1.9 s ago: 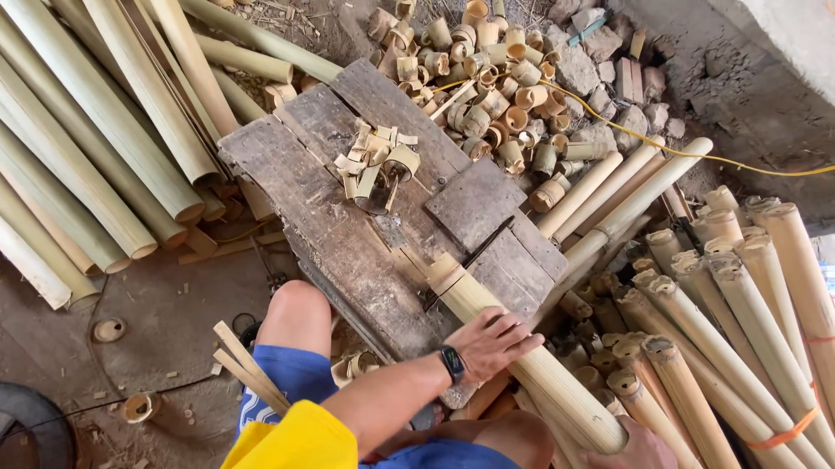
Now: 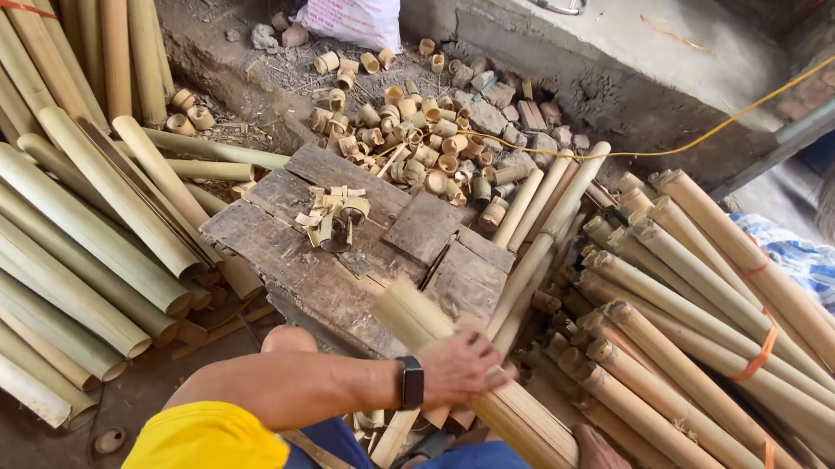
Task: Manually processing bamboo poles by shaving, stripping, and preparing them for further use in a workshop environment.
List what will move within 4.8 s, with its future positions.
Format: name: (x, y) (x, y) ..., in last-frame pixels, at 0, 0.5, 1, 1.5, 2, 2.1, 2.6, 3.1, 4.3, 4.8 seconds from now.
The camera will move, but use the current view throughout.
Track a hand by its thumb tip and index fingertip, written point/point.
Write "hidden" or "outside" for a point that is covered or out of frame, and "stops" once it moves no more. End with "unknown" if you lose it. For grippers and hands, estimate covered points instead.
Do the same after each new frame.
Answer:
bamboo pole, pale green-tan: (480, 378) (621, 292) (448, 271) (424, 395) (393, 384) (396, 384) (401, 392) (398, 394) (520, 362) (509, 348)
thin tan bamboo measuring strip: hidden hidden hidden (456, 403) (417, 389) (420, 391) (436, 398) (434, 398) (518, 343) (513, 334)
left hand: (461, 406)/(514, 364) (465, 343)/(475, 292) (410, 227)/(410, 219) (315, 340)/(335, 317) (308, 334)/(300, 325) (312, 334)/(300, 324) (328, 336)/(319, 331) (335, 335)/(325, 331) (452, 350)/(479, 316) (452, 344)/(476, 305)

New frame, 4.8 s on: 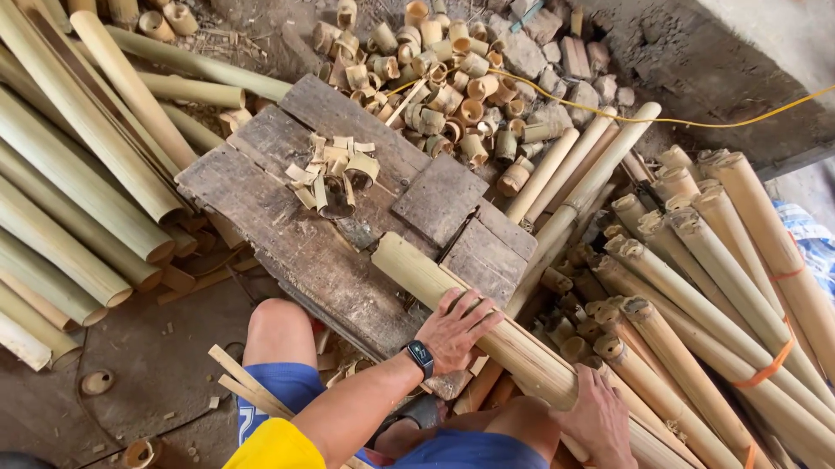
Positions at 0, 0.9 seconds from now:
left hand: (466, 350)/(499, 314) (496, 367)/(511, 315)
right hand: (552, 412)/(582, 368) (569, 418)/(595, 381)

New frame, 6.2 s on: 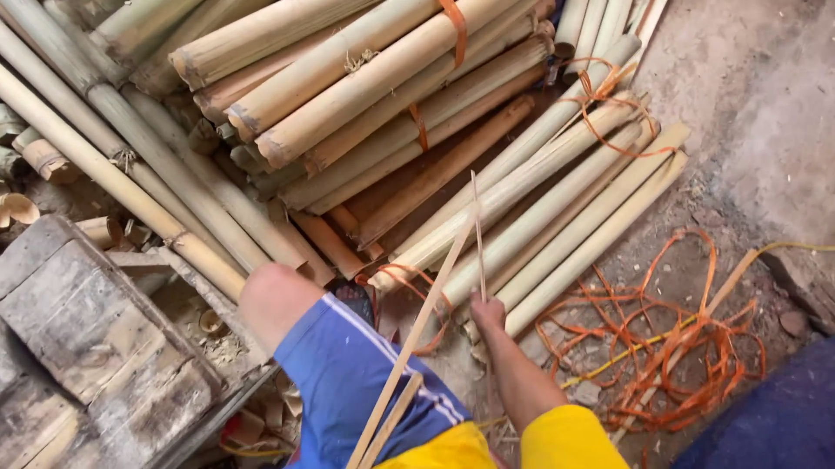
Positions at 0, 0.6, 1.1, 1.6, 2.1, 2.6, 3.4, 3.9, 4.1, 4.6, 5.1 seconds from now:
bamboo pole with a knotted end: (541, 219) (601, 209) (675, 348) (125, 426) outside outside outside outside outside outside outside
thin tan bamboo measuring strip: (480, 261) (587, 229) outside (488, 398) outside outside outside outside stops
short bamboo measuring strip: (391, 419) (391, 419) (391, 419) (391, 419) (391, 419) (391, 419) (391, 419) outside outside (314, 374) (235, 440)
right hand: (471, 291)/(477, 305) (543, 280)/(541, 282) outside/(692, 442) (552, 452)/(540, 377) outside outside outside outside outside (284, 422)/(257, 403) outside

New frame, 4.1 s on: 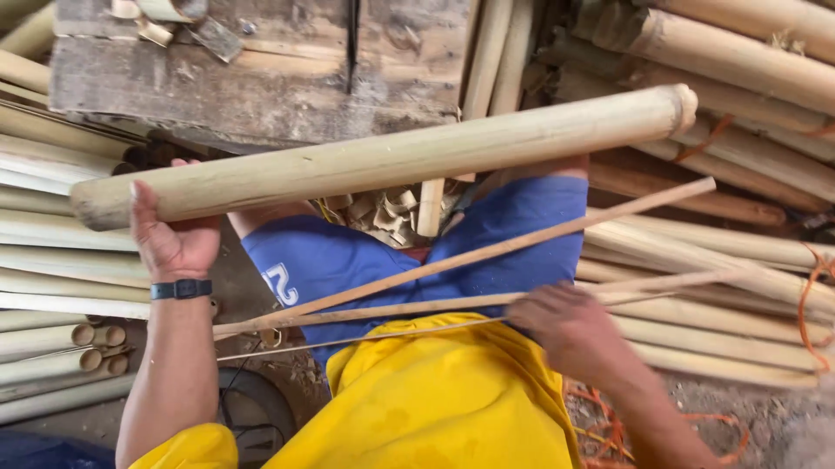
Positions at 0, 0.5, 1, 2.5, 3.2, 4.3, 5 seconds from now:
bamboo pole with a knotted end: (385, 156) (403, 193) (334, 177) (456, 90) (468, 81) (505, 80) (520, 62)
short bamboo measuring strip: (378, 336) (461, 182) (361, 183) (528, 80) (537, 63) (403, 58) hidden
left hand: (134, 190)/(165, 165) (148, 249)/(191, 204) (138, 212)/(155, 188) (420, 108)/(419, 49) (419, 101)/(412, 47) (437, 115)/(410, 50) (421, 96)/(402, 29)
right hand: (533, 325)/(517, 310) (542, 203)/(540, 173) (447, 169)/(443, 157) (591, 139)/(613, 71) (612, 131)/(654, 64) (625, 101)/(651, 50) (619, 69)/(672, 61)

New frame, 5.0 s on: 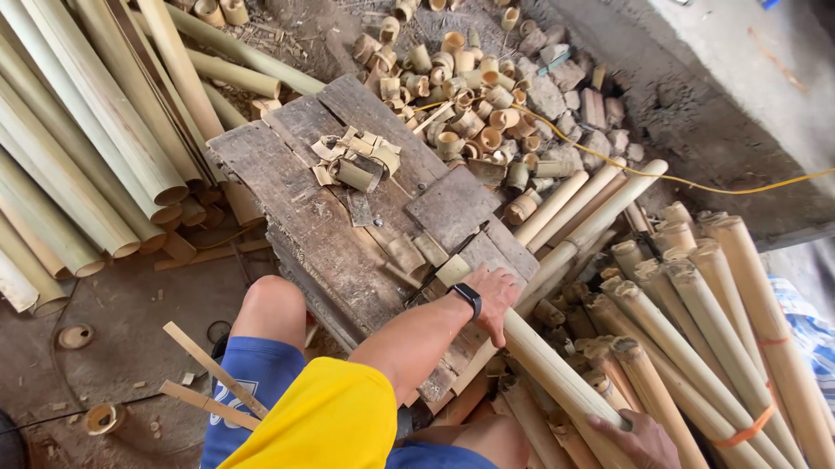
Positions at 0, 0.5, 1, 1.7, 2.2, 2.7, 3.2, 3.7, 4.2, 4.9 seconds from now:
bamboo pole with a knotted end: (548, 369) (541, 416) (378, 148) (380, 312) (468, 399) (423, 352) (427, 354) (536, 410) (499, 357) (491, 347)
short bamboo measuring strip: hidden hidden hidden (610, 381) (457, 387) (430, 360) (435, 357) (540, 393) (510, 355) (510, 338)
left hand: (494, 345)/(506, 298) (489, 385)/(508, 370) (401, 254)/(377, 203) (328, 279)/(355, 251) (381, 314)/(393, 304) (360, 279)/(359, 278) (365, 277)/(357, 271) (475, 358)/(465, 365) (468, 367)/(503, 335) (470, 348)/(495, 314)

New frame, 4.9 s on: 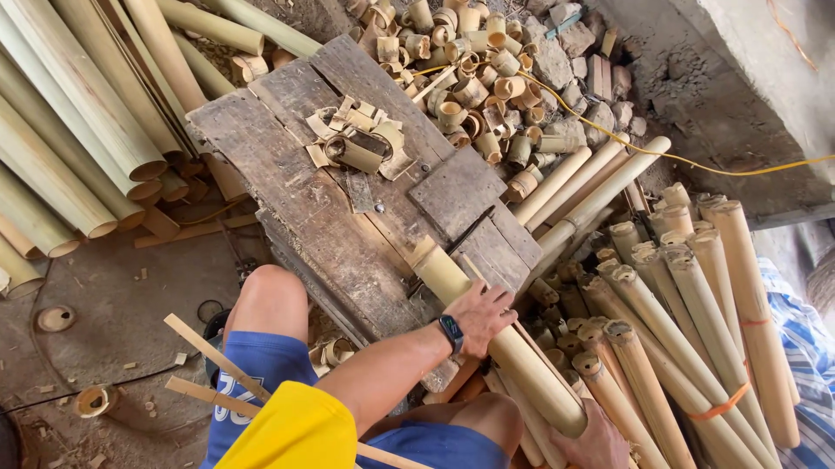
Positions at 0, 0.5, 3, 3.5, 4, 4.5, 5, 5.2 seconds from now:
smooth yellowish bamboo pole: outside outside outside outside outside outside outside (545, 444)
short bamboo measuring strip: (522, 334) hidden outside outside outside outside outside outside
right hand: (552, 435)/(584, 401) (552, 437)/(585, 411) outside outside outside outside outside outside

